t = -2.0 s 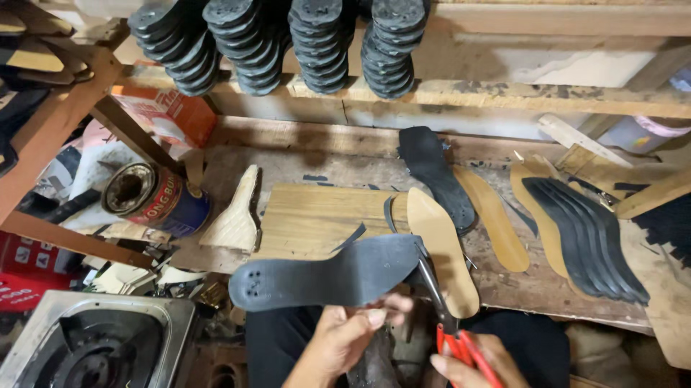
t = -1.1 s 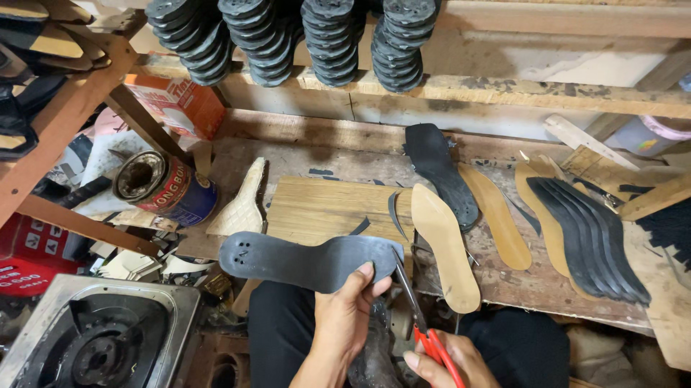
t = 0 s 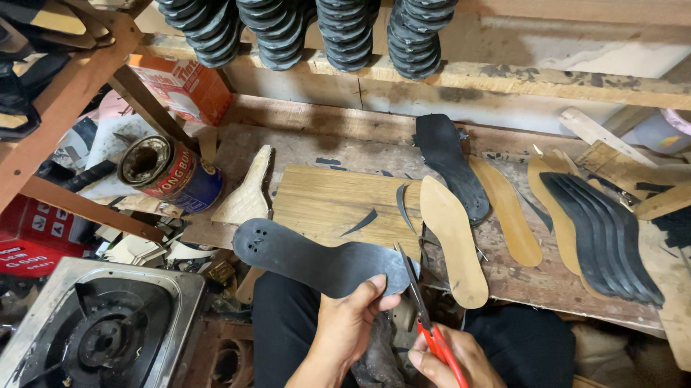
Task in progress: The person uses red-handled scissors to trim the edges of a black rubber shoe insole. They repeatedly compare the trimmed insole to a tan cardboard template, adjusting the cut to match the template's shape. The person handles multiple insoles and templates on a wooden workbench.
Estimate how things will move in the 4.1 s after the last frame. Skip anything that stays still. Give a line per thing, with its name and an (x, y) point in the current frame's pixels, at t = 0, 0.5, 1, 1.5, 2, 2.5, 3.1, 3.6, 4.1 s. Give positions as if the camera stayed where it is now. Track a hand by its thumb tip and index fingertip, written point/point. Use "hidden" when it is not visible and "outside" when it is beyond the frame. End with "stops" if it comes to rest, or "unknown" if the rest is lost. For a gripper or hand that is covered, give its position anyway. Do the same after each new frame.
red-handled scissors: (425, 322) (437, 331) (431, 322) (431, 320) (431, 331) (429, 335) (430, 338) (427, 332) (419, 324)
black pointed rubber insole: (324, 266) (328, 265) (326, 257) (331, 258) (330, 269) (330, 263) (336, 270) stops
left hand: (380, 279)/(375, 260) (383, 281)/(376, 259) (379, 276)/(375, 259) (380, 277)/(379, 262) (379, 292)/(380, 277) (365, 276)/(361, 258) (370, 287)/(365, 258) (375, 290)/(366, 259) (372, 293)/(369, 262)
right hand: (417, 358)/(424, 354) (434, 369)/(441, 363) (430, 359)/(440, 354) (430, 355)/(441, 348) (433, 366)/(449, 362) (429, 369)/(441, 361) (435, 369)/(448, 364) (430, 366)/(441, 360) (424, 360)/(432, 354)

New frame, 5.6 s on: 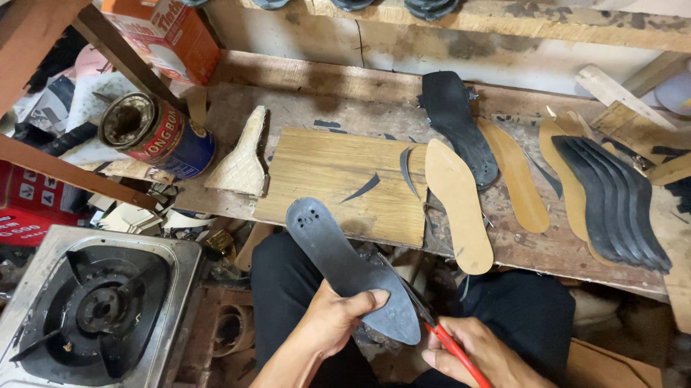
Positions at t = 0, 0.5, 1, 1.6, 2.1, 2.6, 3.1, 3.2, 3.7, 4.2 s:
red-handled scissors: (428, 319) (425, 325) (428, 330) (427, 320) (426, 276) (427, 269) (415, 251) (414, 248) (432, 228) (439, 232)
black pointed rubber insole: (350, 273) (339, 284) (338, 288) (339, 270) (349, 227) (339, 214) (347, 198) (350, 197) (393, 228) (322, 157)
left hand: (382, 295)/(381, 267) (374, 310)/(374, 280) (370, 315)/(374, 289) (369, 294)/(370, 270) (377, 251)/(381, 231) (369, 244)/(373, 223) (372, 224)/(378, 208) (375, 223)/(381, 207) (403, 260)/(410, 236) (362, 168)/(357, 154)
right hand: (428, 357)/(438, 350) (423, 370)/(439, 366) (427, 371)/(442, 364) (422, 348)/(434, 338) (418, 299)/(433, 296) (430, 305)/(451, 302) (420, 279)/(422, 277) (417, 272)/(422, 271) (430, 235)/(444, 239) (426, 240)/(438, 242)

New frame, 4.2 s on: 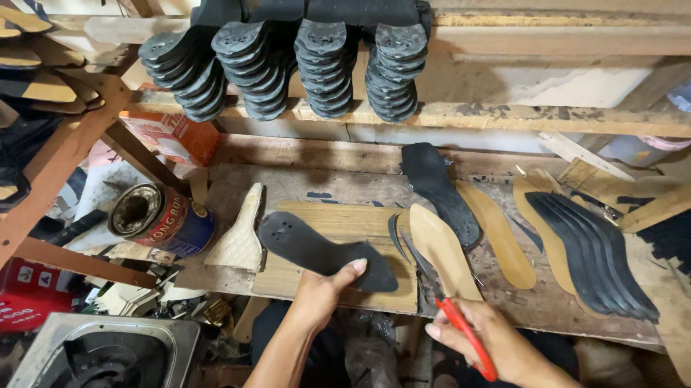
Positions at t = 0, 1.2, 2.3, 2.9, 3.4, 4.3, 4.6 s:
red-handled scissors: (443, 301) (445, 308) (490, 259) stops
black pointed rubber insole: (329, 257) (352, 252) (380, 237) (410, 227) (387, 215) (345, 157) (341, 150)
small stack of black insoles: (439, 193) (439, 193) (439, 193) (439, 193) (439, 193) (431, 164) (423, 144)
left hand: (366, 266)/(360, 250) (370, 260)/(372, 244) (338, 227)/(337, 208) (372, 230)/(375, 223) (357, 228)/(360, 216) (344, 180)/(342, 170) (336, 170)/(333, 160)
right hand: (431, 329)/(442, 328) (440, 313)/(443, 295) (438, 242)/(439, 251) (463, 204)/(457, 198) (471, 214)/(473, 202) (442, 187)/(453, 165) (460, 172)/(474, 154)

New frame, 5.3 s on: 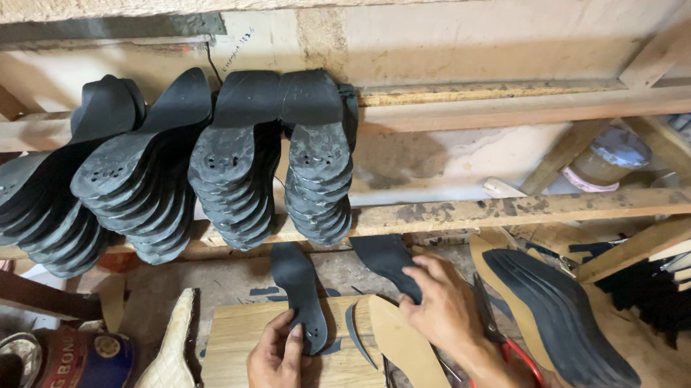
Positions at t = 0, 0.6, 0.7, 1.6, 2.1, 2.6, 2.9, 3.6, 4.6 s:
black pointed rubber insole: (300, 295) (302, 296) (300, 303) (281, 320) (361, 313) hidden hidden hidden hidden
small stack of black insoles: (393, 264) (439, 269) (429, 281) (383, 316) (372, 314) (400, 323) (397, 321) (377, 272) (394, 303)
stack of square-toed black insoles: (558, 318) (558, 318) (558, 318) (558, 318) (558, 318) (558, 318) (558, 318) (558, 318) (545, 323)
left hand: (297, 331)/(293, 315) (298, 329)/(290, 310) (296, 336)/(284, 315) outside/(247, 335) outside/(252, 351) (274, 384)/(264, 350) (277, 385)/(270, 351) (287, 372)/(280, 347) outside/(292, 375)
right hand: (404, 298)/(408, 270) (462, 271)/(436, 255) (448, 282)/(424, 267) (282, 353)/(288, 332) (375, 359)/(380, 319) (401, 352)/(403, 312) (396, 350)/(401, 312) (383, 323)/(393, 289) (592, 380)/(586, 335)

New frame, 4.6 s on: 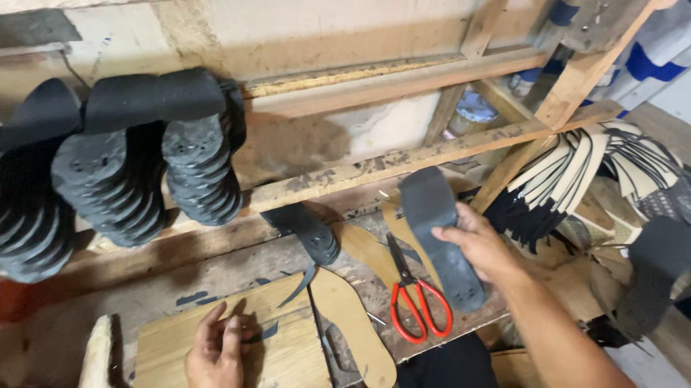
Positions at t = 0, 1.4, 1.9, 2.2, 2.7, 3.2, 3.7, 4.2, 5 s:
tan cardboard template: (352, 327) (352, 327) (352, 327) (352, 327) (352, 327) (352, 327) (355, 322) (390, 284) (354, 296)
stack of square-toed black insoles: (442, 237) (219, 333) (220, 337) (215, 355) stops
black square-toed rubber insole: hidden hidden hidden (237, 301) (264, 334) (270, 318) (261, 317) (267, 330) (295, 334)
thin metal marking pen: (376, 319) hidden hidden hidden (362, 289) (381, 334) (404, 387) (471, 357) (438, 358)
left hand: (235, 324)/(225, 307) (235, 355)/(187, 336) (223, 364)/(186, 341) (241, 346)/(221, 318) (243, 344)/(277, 312) (251, 323)/(280, 295) (245, 317)/(276, 293) (249, 330)/(280, 304) (299, 348)/(299, 322)
right hand: (436, 232)/(432, 207) (377, 318)/(373, 310) (380, 342)/(377, 326) (383, 340)/(374, 322) (376, 329)/(373, 306) (385, 337)/(386, 324) (374, 381)/(375, 354) (443, 352)/(436, 335) (410, 373)/(409, 349)

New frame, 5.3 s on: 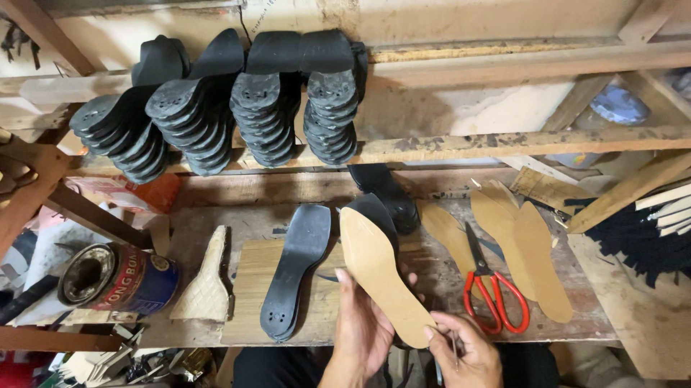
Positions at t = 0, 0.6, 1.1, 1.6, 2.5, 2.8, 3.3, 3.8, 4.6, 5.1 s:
tan cardboard template: (385, 280) (382, 288) (380, 291) (378, 299) (376, 298) (376, 299) (377, 301) (380, 299) (383, 306) (382, 309)
black square-toed rubber insole: (375, 221) (373, 277) (370, 280) (367, 288) (365, 287) (365, 288) (366, 291) (369, 289) (372, 296) (371, 300)
thin metal marking pen: (455, 347) (457, 353) (458, 350) (461, 354) (457, 352) (456, 352) (458, 358) (458, 354) (461, 368) (461, 372)
left hand: (338, 272)/(388, 258) (376, 286)/(381, 269) (378, 288)/(379, 269) (360, 280)/(356, 268) (357, 278)/(356, 267) (356, 278)/(356, 269) (353, 279)/(356, 271) (355, 275)/(358, 266) (360, 282)/(362, 273) (359, 285)/(361, 278)
right hand: (428, 333)/(434, 317) (427, 341)/(427, 324) (429, 341)/(429, 322) (432, 343)/(432, 329) (429, 341)/(426, 330) (429, 344)/(428, 331) (428, 349)/(427, 336) (431, 345)/(429, 334) (432, 358)/(429, 346) (432, 361)/(430, 349)

